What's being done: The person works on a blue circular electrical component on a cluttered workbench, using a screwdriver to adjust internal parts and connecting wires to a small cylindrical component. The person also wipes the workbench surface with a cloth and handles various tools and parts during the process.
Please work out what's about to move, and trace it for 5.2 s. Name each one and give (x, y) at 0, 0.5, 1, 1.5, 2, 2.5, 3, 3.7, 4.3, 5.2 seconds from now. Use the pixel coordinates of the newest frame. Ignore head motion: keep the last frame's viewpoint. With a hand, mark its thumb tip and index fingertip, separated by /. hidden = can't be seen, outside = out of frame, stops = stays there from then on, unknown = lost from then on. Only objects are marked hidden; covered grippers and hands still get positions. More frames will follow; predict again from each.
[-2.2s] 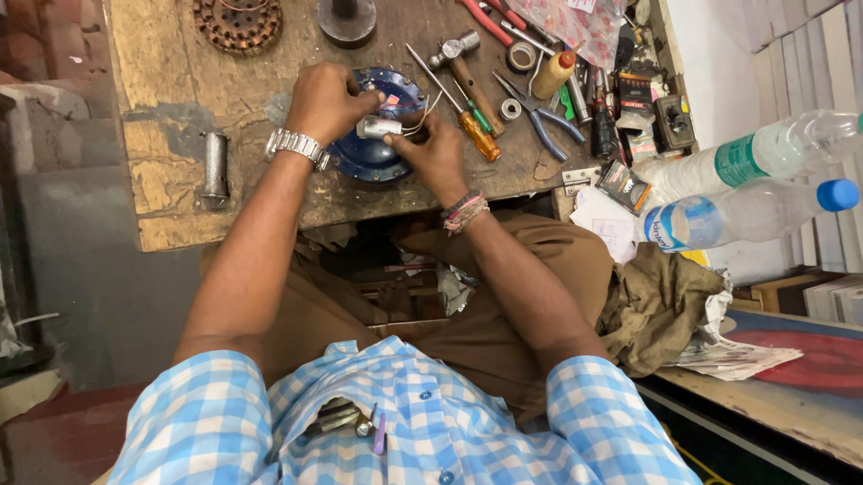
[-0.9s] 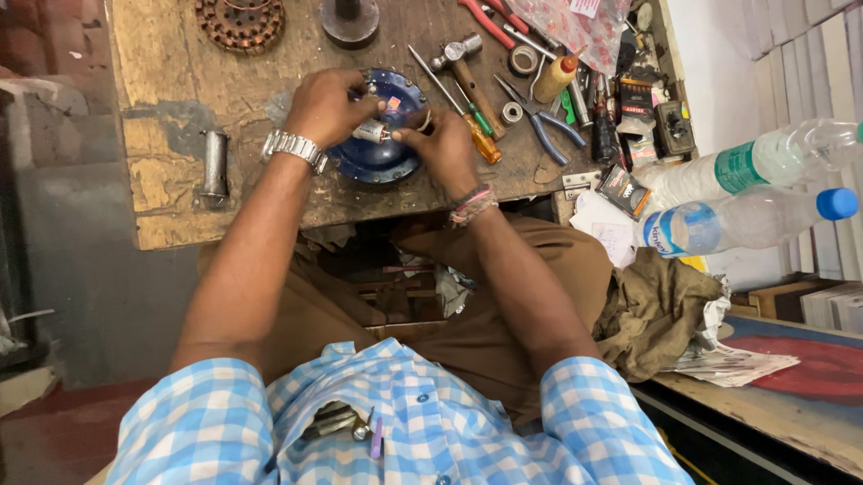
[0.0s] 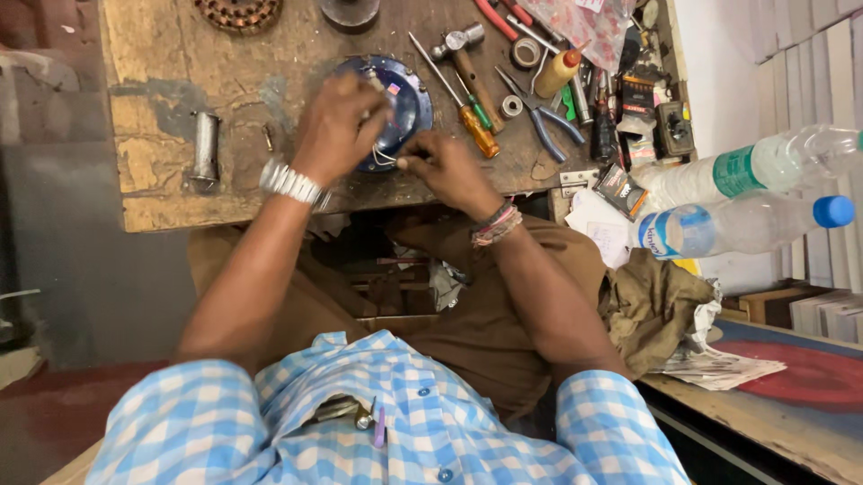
left hand: (387, 115)/(384, 101) (373, 116)/(376, 113) (400, 118)/(395, 109) (364, 112)/(365, 109) (354, 125)/(355, 125) (360, 119)/(360, 120) (359, 121)/(360, 121) (396, 98)/(394, 91) (389, 94)/(387, 87) (392, 103)/(391, 96)
right hand: (398, 162)/(404, 156) (415, 127)/(420, 115) (421, 130)/(419, 120) (415, 139)/(415, 128) (380, 132)/(388, 123) (375, 129)/(393, 123) (371, 127)/(388, 120) (421, 112)/(429, 105) (420, 130)/(420, 114) (424, 114)/(423, 106)

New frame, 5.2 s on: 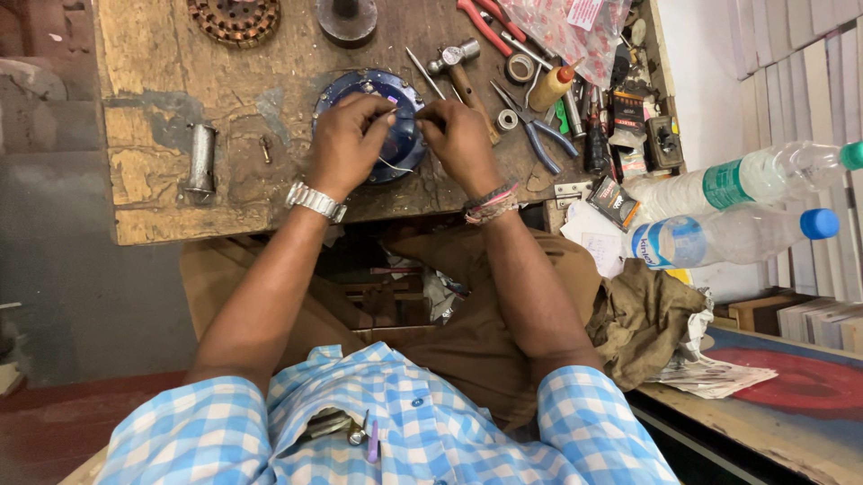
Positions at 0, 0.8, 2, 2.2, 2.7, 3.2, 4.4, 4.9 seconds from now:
right hand: (420, 127)/(420, 118) (411, 116)/(410, 106) (408, 126)/(411, 115) (401, 122)/(397, 129) (404, 120)/(409, 122) (404, 129)/(408, 120) (415, 115)/(421, 103) (404, 121)/(408, 113)

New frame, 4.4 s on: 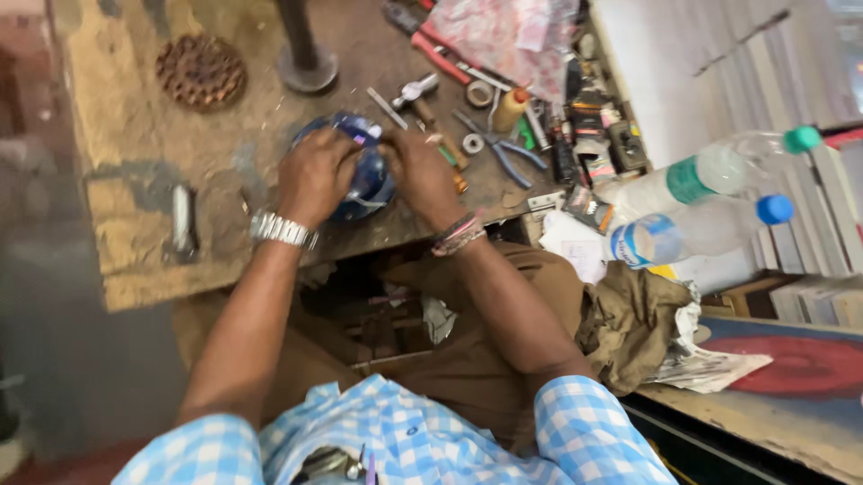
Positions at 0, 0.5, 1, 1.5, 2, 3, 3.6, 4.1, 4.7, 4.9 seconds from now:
blue round fan motor housing: (351, 164) (351, 164) (345, 167) (349, 164) (344, 166) (347, 163) (335, 149) stops
white cylindrical capacitor with wires: hidden hidden (324, 161) (327, 145) (318, 149) (320, 138) (299, 119) stops
small green screwdriver: (444, 151) (444, 151) (444, 151) (444, 151) hidden hidden (364, 151) stops
left hand: (357, 157)/(358, 147) (358, 157)/(361, 146) (314, 169)/(300, 159) (327, 150)/(317, 139) (314, 145)/(313, 130) (346, 156)/(321, 116) (328, 131)/(309, 93) stops
right hand: (382, 151)/(387, 139) (372, 159)/(374, 151) (439, 128)/(448, 127) (442, 139)/(443, 135) (419, 142)/(415, 144) (389, 138)/(392, 132) (354, 151)/(357, 139) (353, 147)/(350, 135) stops

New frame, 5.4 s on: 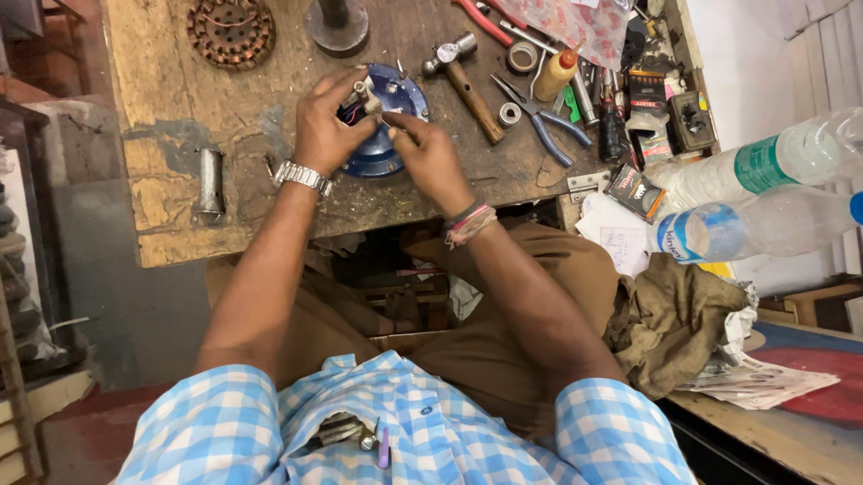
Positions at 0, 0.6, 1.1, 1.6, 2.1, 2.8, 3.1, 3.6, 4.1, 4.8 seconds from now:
small green screwdriver: (392, 131) (390, 128) (386, 126) (390, 125) (398, 132) (430, 117) (418, 119) (420, 113) (426, 129) (441, 120)
left hand: (370, 117)/(362, 69) (369, 111)/(359, 67) (367, 111)/(359, 68) (370, 112)/(360, 70) (377, 114)/(363, 68) (387, 111)/(355, 49) (389, 79)/(391, 85) (314, 63)/(316, 83) (361, 66)/(362, 84) (367, 146)/(329, 77)
right hand: (391, 133)/(386, 116) (389, 139)/(382, 124) (385, 136)/(380, 119) (387, 133)/(382, 108) (400, 143)/(390, 116) (417, 122)/(420, 98) (423, 124)/(410, 112) (440, 111)/(414, 103) (443, 114)/(409, 113) (462, 126)/(456, 114)

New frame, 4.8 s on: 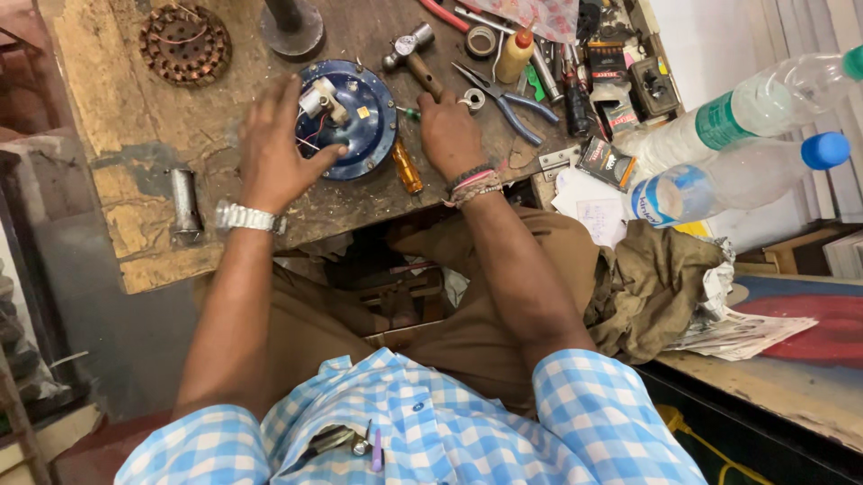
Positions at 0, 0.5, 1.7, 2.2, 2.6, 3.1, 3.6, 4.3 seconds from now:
small green screwdriver: (409, 112) (425, 98) stops
left hand: (337, 146)/(288, 81) (339, 127)/(309, 87) (341, 114)/(311, 80) (341, 113)/(311, 77) (345, 113)/(314, 76) (345, 112)/(314, 73) stops
right hand: (430, 116)/(423, 104) (381, 393)/(355, 388) (370, 417)/(363, 388) (346, 420)/(328, 394) (402, 413)/(406, 395) (328, 430)/(310, 406) (382, 420)/(377, 390) (268, 477)/(263, 433)

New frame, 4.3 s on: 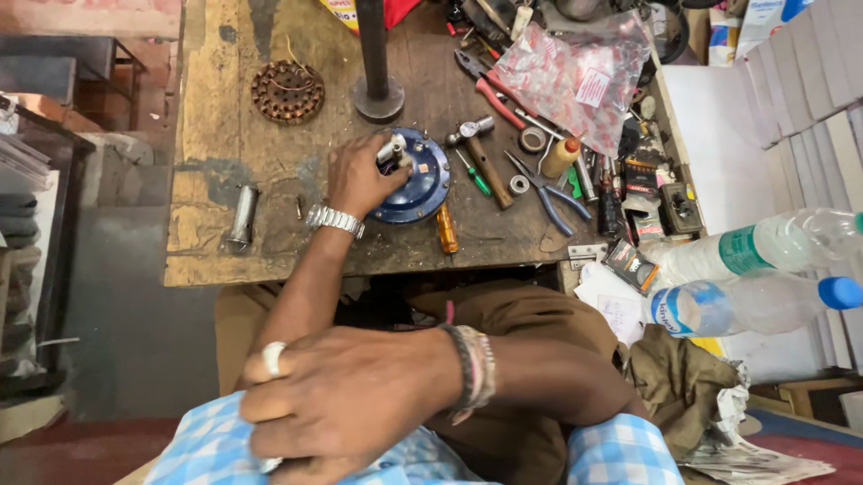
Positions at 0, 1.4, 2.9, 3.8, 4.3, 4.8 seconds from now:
blue round fan motor housing: (403, 176) (400, 160) stops
white cylindrical capacitor with wires: (386, 152) (380, 128) stops
left hand: (406, 174)/(390, 137) (412, 139)/(394, 100) (408, 146)/(391, 103) stops
right hand: outside/(280, 449) (421, 166)/(424, 149) (429, 164)/(415, 157) (410, 155)/(401, 142) (410, 162)/(403, 153) (413, 162)/(414, 159)

